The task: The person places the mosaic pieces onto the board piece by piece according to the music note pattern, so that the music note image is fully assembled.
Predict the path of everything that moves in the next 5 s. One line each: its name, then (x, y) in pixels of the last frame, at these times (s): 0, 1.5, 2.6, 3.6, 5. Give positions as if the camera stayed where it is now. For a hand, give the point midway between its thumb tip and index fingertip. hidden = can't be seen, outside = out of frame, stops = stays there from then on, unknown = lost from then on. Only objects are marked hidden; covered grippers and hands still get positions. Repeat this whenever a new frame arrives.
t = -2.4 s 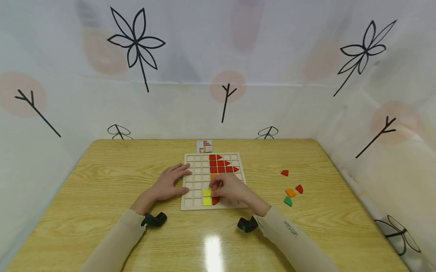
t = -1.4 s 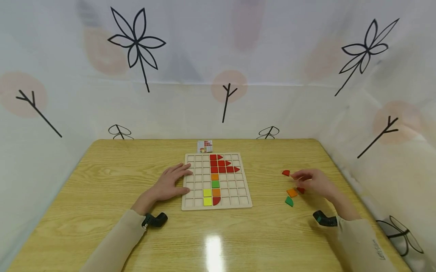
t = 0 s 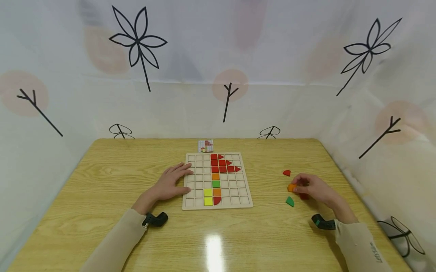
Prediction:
orange square tile: (292, 187) (224, 185) (199, 193) stops
green quarter-circle tile: (290, 202) (290, 202) (290, 202) (290, 202) (282, 199)
right hand: (300, 187) (231, 185) (206, 193) (213, 186) (286, 199)

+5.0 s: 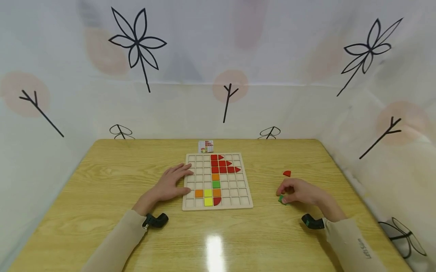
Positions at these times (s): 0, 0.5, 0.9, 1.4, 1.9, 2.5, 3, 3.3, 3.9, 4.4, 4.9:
green quarter-circle tile: (282, 199) (280, 198) (279, 197) (275, 196) (262, 191) (229, 192) (205, 198) (200, 201) stops
right hand: (286, 199) (287, 199) (284, 199) (278, 197) (269, 193) (237, 193) (212, 198) (206, 201) (205, 202) (207, 199) (243, 180)

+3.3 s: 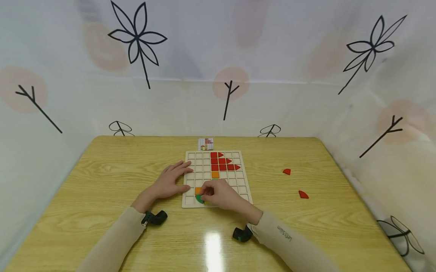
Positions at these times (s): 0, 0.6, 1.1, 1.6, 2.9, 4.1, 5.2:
red quarter-circle tile: (287, 172) (287, 172) (287, 172) (287, 172) (287, 171) (277, 163) (222, 168)
right hand: (206, 198) (204, 200) (206, 197) (243, 178) (293, 170) (283, 163) (227, 169)

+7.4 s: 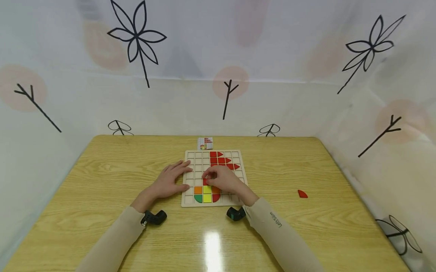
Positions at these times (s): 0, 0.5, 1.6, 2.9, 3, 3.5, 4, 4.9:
red quarter-circle tile: (302, 194) (302, 194) (302, 194) (299, 188) (296, 185) (258, 179) (223, 176) (199, 182)
right hand: (210, 181) (215, 175) (306, 182) (306, 189) (303, 187) (265, 179) (229, 176) (203, 180)

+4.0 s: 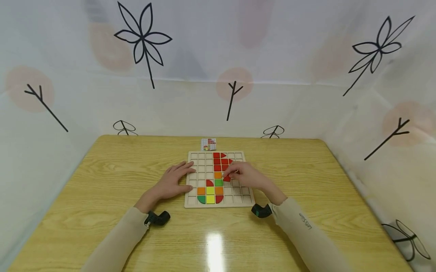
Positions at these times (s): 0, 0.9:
red quarter-circle tile: (227, 178) (202, 182)
right hand: (233, 177) (206, 181)

